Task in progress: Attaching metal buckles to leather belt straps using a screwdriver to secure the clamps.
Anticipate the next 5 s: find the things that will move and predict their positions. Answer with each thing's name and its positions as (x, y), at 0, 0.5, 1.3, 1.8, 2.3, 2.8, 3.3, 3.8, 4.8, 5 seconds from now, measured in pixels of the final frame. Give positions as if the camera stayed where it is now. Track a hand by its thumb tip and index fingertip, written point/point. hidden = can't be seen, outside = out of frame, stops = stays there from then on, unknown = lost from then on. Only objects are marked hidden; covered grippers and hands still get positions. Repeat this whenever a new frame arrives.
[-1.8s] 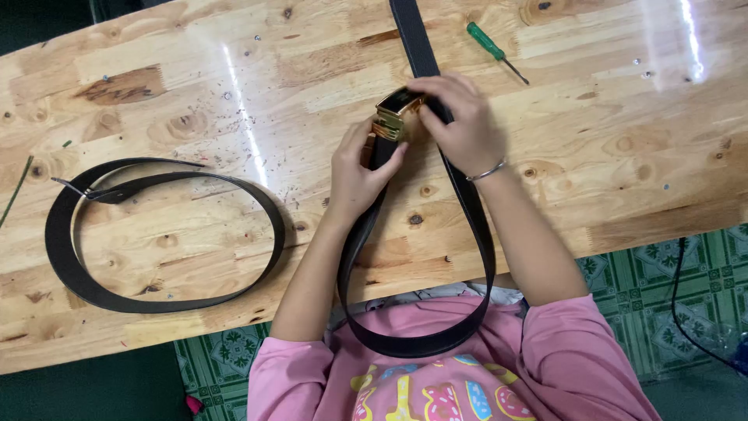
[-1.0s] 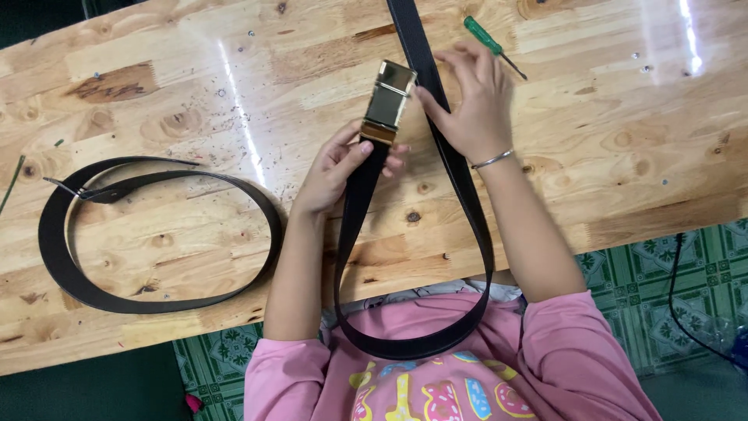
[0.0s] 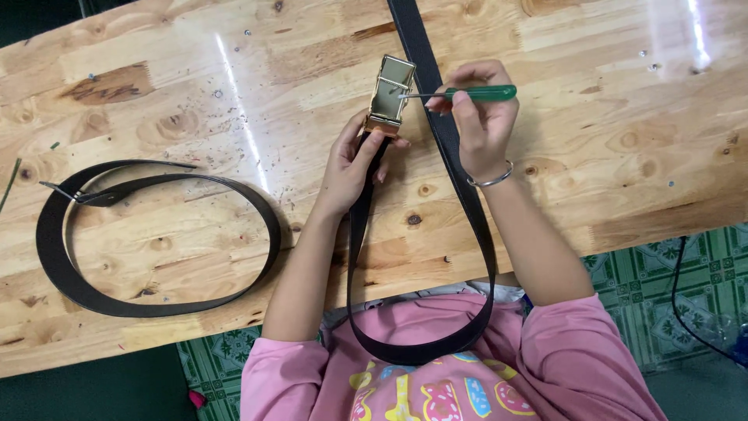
gold metal belt buckle: (390, 95) (384, 97) (391, 93) (396, 94) (392, 93) (408, 103) (411, 107) (418, 115) (414, 108) (406, 103)
green-handled screwdriver: (465, 94) (475, 123) (436, 140) (444, 107) (438, 113) (456, 87) (454, 85) (447, 87) (463, 88) (450, 106)
left hand: (381, 133)/(388, 116) (369, 136)/(375, 104) (383, 130)/(381, 102) (387, 133)/(393, 109) (385, 133)/(391, 107) (393, 142)/(406, 118) (395, 144)/(408, 121) (400, 149)/(416, 145) (396, 145)/(410, 129) (392, 142)/(405, 118)
right hand: (456, 89)/(456, 79) (459, 121)/(458, 117) (420, 137)/(413, 133) (429, 100)/(434, 91) (426, 105)/(431, 100) (452, 69)/(451, 77) (444, 67)/(475, 46) (460, 62)/(459, 31) (480, 64)/(485, 37) (454, 96)/(466, 76)

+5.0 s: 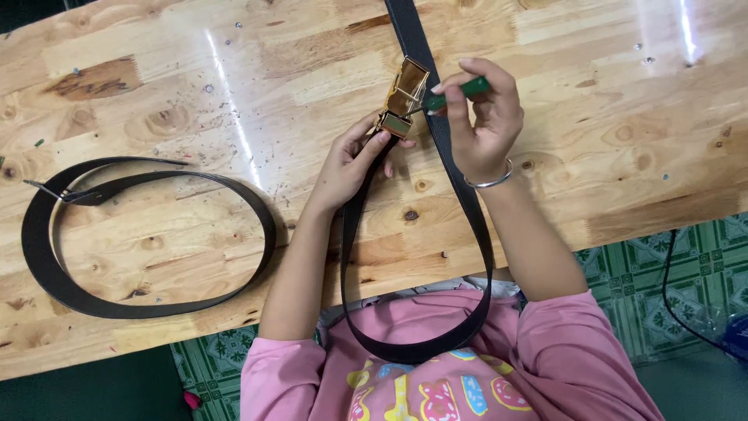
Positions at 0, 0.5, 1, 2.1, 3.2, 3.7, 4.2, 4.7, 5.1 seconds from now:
gold metal belt buckle: (403, 96) (409, 104) (410, 107) (394, 126) (363, 96) (389, 129) (372, 112) (362, 104) (358, 106)
black leather belt strap: (414, 352) (414, 353) (415, 352) (409, 367) (408, 359) stops
green-handled screwdriver: (449, 97) (449, 79) (447, 80) (436, 111) (401, 182) (449, 124) (419, 129) (407, 172) (401, 168)
left hand: (389, 135)/(401, 111) (390, 141)/(404, 117) (390, 145)/(408, 131) (374, 143)/(388, 146) (351, 118)/(382, 106) (383, 173)/(397, 131) (371, 150)/(376, 111) (374, 144)/(369, 97) (366, 148)/(366, 102)
right hand: (453, 87)/(465, 66) (460, 53)/(462, 30) (456, 56)/(454, 26) (430, 110)/(449, 68) (372, 177)/(373, 167) (449, 118)/(468, 86) (391, 130)/(389, 130) (369, 129)/(377, 153) (370, 134)/(373, 153)

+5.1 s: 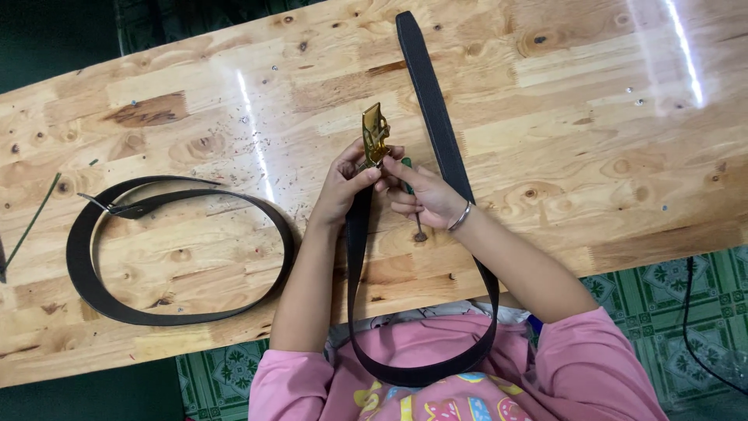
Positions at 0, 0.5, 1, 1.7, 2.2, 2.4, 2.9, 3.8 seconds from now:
gold metal belt buckle: (374, 136) (378, 138) (370, 127) (382, 136) (381, 133) (378, 133) (375, 131) (393, 146)
black leather belt strap: (418, 375) (418, 375) (417, 374) (418, 375) (418, 374) (418, 375) (418, 377) (488, 348)
green-handled screwdriver: (411, 191) (414, 193) (456, 136) (436, 132) (428, 145) (424, 156) (418, 177) (434, 136)
left hand: (380, 172)/(381, 133) (380, 172)/(384, 138) (365, 155)/(379, 128) (374, 165)/(388, 138) (378, 161)/(386, 133) (373, 161)/(385, 132) (369, 161)/(383, 133) (387, 174)/(400, 146)
right hand: (384, 160)/(386, 177) (386, 165)/(394, 173) (459, 117)/(433, 123) (460, 115)/(448, 117) (436, 139)/(436, 136) (423, 157)/(431, 150) (411, 179)/(417, 168) (448, 115)/(438, 120)

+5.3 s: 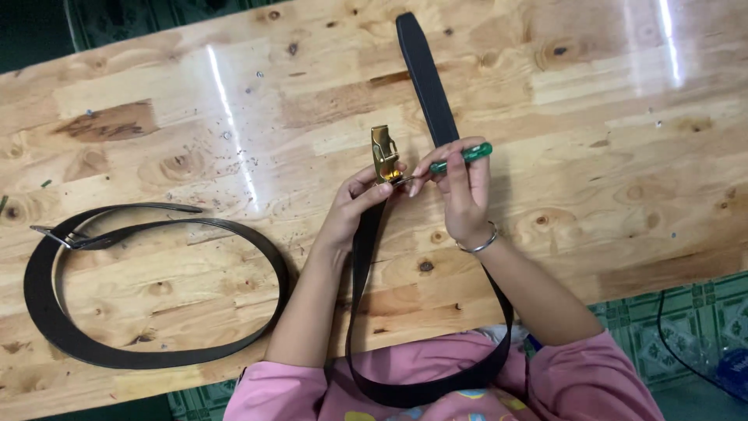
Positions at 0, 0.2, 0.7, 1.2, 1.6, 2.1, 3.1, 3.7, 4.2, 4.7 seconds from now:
gold metal belt buckle: (386, 154) (388, 157) (382, 156) (382, 158) (370, 162) (368, 167) (407, 263) (407, 270) (415, 272) (415, 266)
black leather belt strap: (421, 393) (424, 397) (427, 390) (429, 394) (431, 393) (428, 390) (418, 366) (418, 365) stops
green-handled screwdriver: (446, 164) (452, 173) (451, 198) (455, 213) (480, 211) (427, 238) (536, 327) (477, 335) (490, 320) (478, 318)
left hand: (392, 187)/(399, 163) (393, 188)/(399, 164) (386, 186)/(400, 165) (385, 187)/(400, 164) (367, 184)/(392, 160) (342, 174)/(401, 168) (367, 300)/(447, 264) (383, 327)/(436, 267) (384, 315)/(447, 260) (384, 300)/(454, 260)
right hand: (461, 154)/(449, 153) (467, 165)/(456, 164) (457, 192)/(451, 189) (456, 210)/(450, 206) (493, 213)/(477, 206) (425, 253)/(414, 240) (465, 302)/(480, 288) (419, 310)/(423, 295) (434, 316)/(432, 298) (439, 304)/(436, 289)

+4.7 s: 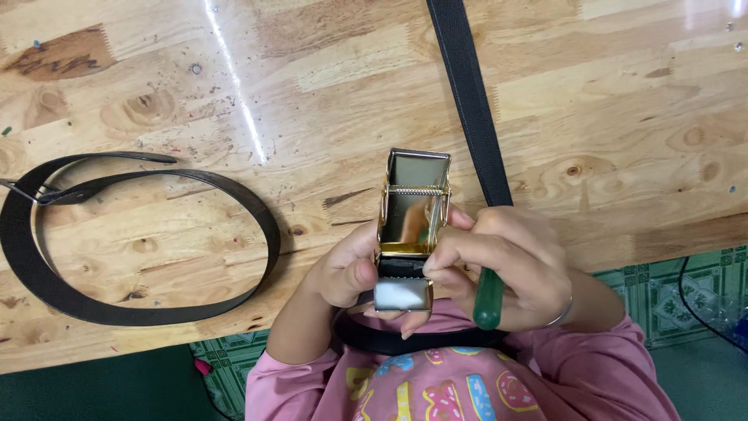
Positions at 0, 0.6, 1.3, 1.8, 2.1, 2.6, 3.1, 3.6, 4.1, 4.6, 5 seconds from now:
gold metal belt buckle: (411, 227) (409, 241) (396, 236) (411, 221) (408, 210) (355, 110) (327, 103) (356, 235) (358, 279) (326, 245) (307, 119)
black leather belt strap: (415, 341) (423, 345) (432, 349) (429, 350) (428, 350) (433, 379) (432, 388) (431, 404) (427, 388) (429, 375) (423, 388)
green-handled screwdriver: (489, 295) (629, 214) (588, 202) (462, 186) (493, 166) (529, 54) (536, 62) stops
left hand: (368, 271)/(462, 218) (361, 292)/(462, 232) (352, 282)/(450, 226) (367, 265)/(419, 238) (365, 251)/(420, 250) (342, 122)/(393, 112) (303, 121)/(359, 92) (331, 319)/(417, 259) (336, 362)/(415, 317) (298, 331)/(381, 278) (321, 132)/(343, 100)
right hand: (440, 274)/(436, 255) (526, 192)/(552, 198) (656, 189)/(562, 224) (420, 274)/(435, 152) (456, 197)/(479, 113) (518, 60)/(531, 27) (373, 191)/(373, 186) (378, 299)/(368, 279) (382, 327)/(386, 318) (379, 344)/(403, 336) (370, 336)/(353, 308)

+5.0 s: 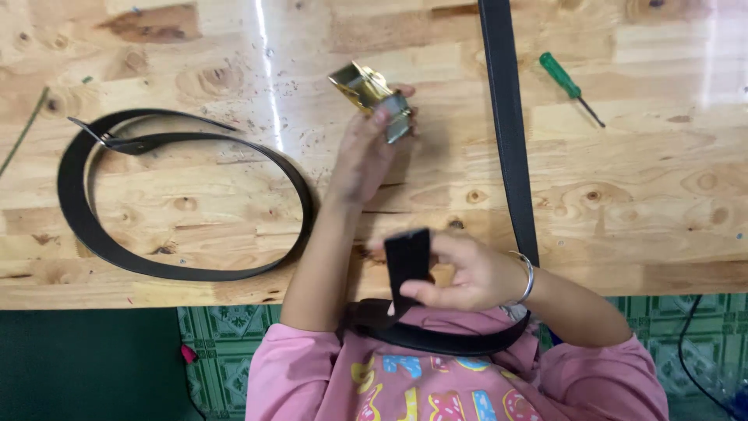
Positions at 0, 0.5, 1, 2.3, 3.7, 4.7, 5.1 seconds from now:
gold metal belt buckle: (372, 99) (395, 100) (374, 94) (443, 158) (427, 123) (383, 94) (416, 105)
black leather belt strap: (444, 343) (458, 365) (456, 364) (456, 365) (469, 358) (450, 366) (457, 362)
left hand: (383, 111)/(403, 90) (406, 110)/(422, 99) (368, 103)/(406, 91) (425, 183)/(472, 189) (415, 135)/(459, 143) (408, 124)/(413, 121) (417, 126)/(400, 102)
right hand: (399, 292)/(389, 262) (543, 86)/(515, 120) (523, 80)/(508, 119) (520, 88)/(501, 114) (465, 108)/(466, 109) (494, 91)/(481, 87) (499, 102)/(462, 93)

